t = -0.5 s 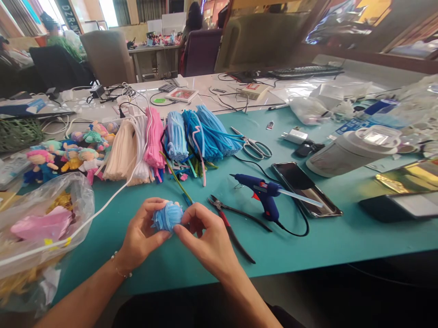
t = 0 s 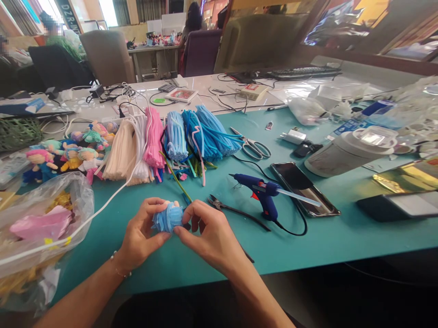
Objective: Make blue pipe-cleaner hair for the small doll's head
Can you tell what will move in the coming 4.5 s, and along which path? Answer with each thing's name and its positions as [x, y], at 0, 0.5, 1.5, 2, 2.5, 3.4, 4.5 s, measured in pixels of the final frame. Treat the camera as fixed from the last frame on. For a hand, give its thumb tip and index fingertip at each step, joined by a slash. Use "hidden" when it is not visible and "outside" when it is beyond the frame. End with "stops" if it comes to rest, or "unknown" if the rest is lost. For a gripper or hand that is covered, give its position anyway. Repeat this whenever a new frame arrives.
small doll with blue pipe-cleaner hair: [169, 219] [168, 218] [164, 206] [161, 200] [167, 196] stops
left hand: [171, 232]/[167, 209] [169, 231]/[166, 209] [144, 201]/[147, 194] [146, 197]/[150, 190] [154, 192]/[151, 186] [158, 225]/[145, 193] [160, 232]/[166, 210]
right hand: [179, 226]/[185, 226] [179, 226]/[186, 226] [183, 192]/[192, 209] [171, 210]/[171, 190] [175, 206]/[173, 196] [164, 211]/[165, 223] [163, 226]/[164, 234]

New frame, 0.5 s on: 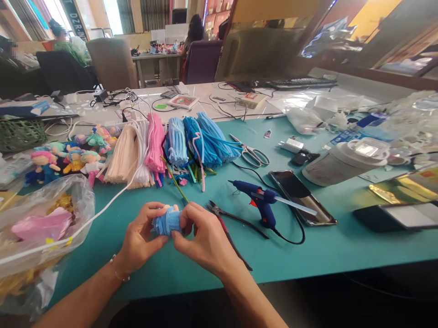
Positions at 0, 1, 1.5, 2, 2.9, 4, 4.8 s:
small doll with blue pipe-cleaner hair: [168, 222] [163, 211] [161, 204] [167, 200] stops
left hand: [168, 236]/[166, 214] [144, 205]/[148, 198] [146, 201]/[150, 194] [154, 196]/[152, 190] [158, 229]/[146, 197] [160, 237]/[166, 214] [167, 243]/[167, 217]
right hand: [178, 231]/[186, 231] [183, 197]/[191, 214] [170, 215]/[171, 195] [174, 211]/[173, 201] [164, 215]/[165, 228] [163, 230]/[164, 238] [157, 230]/[163, 245]

